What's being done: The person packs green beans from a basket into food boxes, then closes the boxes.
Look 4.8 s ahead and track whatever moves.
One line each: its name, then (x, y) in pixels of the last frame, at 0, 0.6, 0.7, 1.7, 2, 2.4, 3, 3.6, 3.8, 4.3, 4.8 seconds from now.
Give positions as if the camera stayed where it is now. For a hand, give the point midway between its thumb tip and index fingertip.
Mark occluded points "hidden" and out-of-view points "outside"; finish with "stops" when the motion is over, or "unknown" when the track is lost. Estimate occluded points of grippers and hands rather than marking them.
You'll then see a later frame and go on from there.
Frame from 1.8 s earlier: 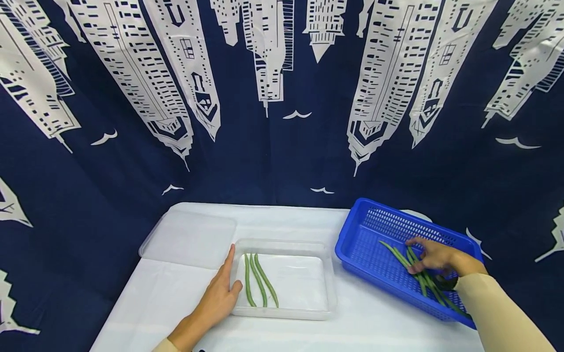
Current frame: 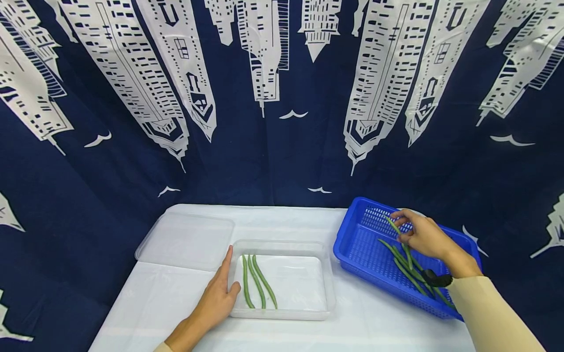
green bean: (405, 242) (382, 236) (380, 236) (324, 250) (308, 254) (296, 264) (284, 274) (279, 284) (274, 282) stops
right hand: (401, 228) (380, 224) (378, 225) (321, 240) (306, 243) (290, 251) (278, 265) (273, 273) (270, 273) (271, 272) (287, 259)

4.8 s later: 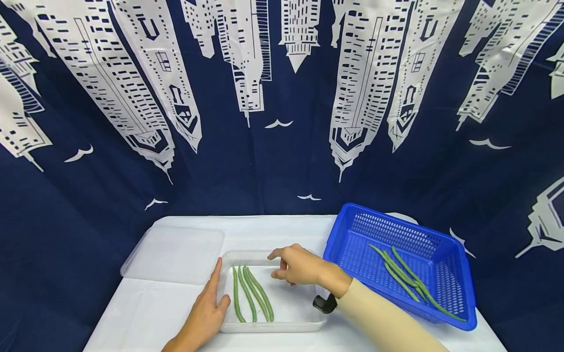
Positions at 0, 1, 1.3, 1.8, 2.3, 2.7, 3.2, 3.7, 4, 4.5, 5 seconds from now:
green bean: (401, 283) (401, 283) (401, 283) (398, 282) (395, 284) (393, 277) (393, 267) (381, 250) (369, 243) (346, 249) (325, 256)
right hand: (276, 268) (372, 249) (389, 261) (393, 271) (396, 278) (397, 271) (389, 255) (375, 229) (367, 223) (344, 227) (323, 236)

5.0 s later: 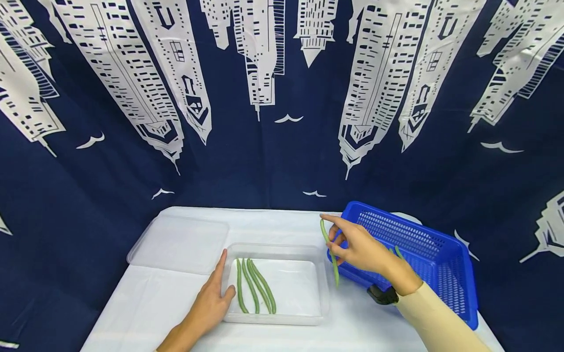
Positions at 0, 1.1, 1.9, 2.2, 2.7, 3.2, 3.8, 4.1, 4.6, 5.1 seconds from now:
green bean: (332, 252) (288, 273) (283, 285) (281, 285) (276, 288) stops
right hand: (330, 232) (281, 254) (271, 270) (270, 270) (270, 268) (277, 261) (306, 245) (327, 236) (360, 233) (383, 240)

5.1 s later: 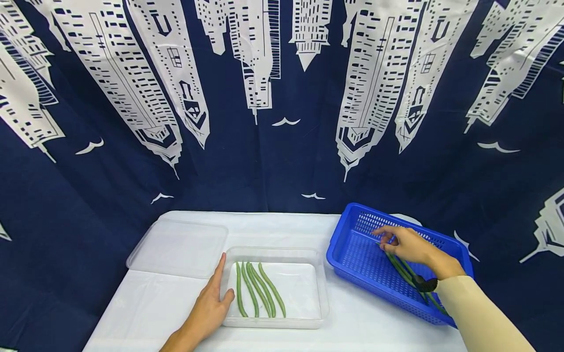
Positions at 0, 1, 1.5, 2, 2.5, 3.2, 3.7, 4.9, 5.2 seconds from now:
green bean: (397, 266) (397, 263) (399, 263) (397, 256) (389, 249) (371, 240) (357, 244) (306, 261) (297, 267)
right hand: (382, 242) (396, 256) (398, 254) (396, 251) (388, 246) (371, 237) (357, 242) (306, 256) (297, 263)

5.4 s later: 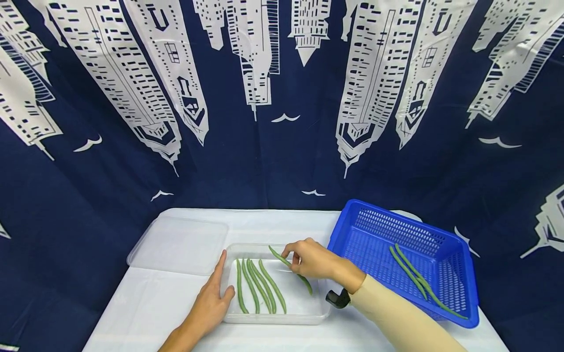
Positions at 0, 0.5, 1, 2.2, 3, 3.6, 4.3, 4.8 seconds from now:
green bean: (293, 269) (284, 280) (281, 285) stops
green bean: (411, 267) (411, 267) (411, 267) (411, 267) (411, 267) (411, 267) (407, 263) (394, 257)
right hand: (293, 263) (283, 274) (280, 279) (288, 264) (346, 242) (398, 256) (402, 257) (388, 243)

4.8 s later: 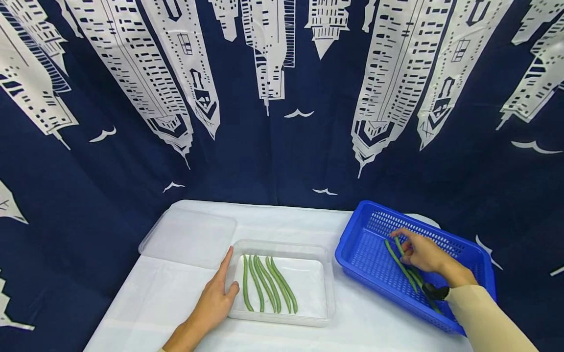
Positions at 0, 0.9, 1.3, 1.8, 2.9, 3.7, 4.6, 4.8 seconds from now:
green bean: (409, 264) (392, 246) (372, 253) (348, 257) (305, 280) (303, 285) (303, 291) (303, 291)
right hand: (403, 248) (390, 230) (371, 235) (344, 241) (299, 266) (296, 271) (310, 264) (323, 255)

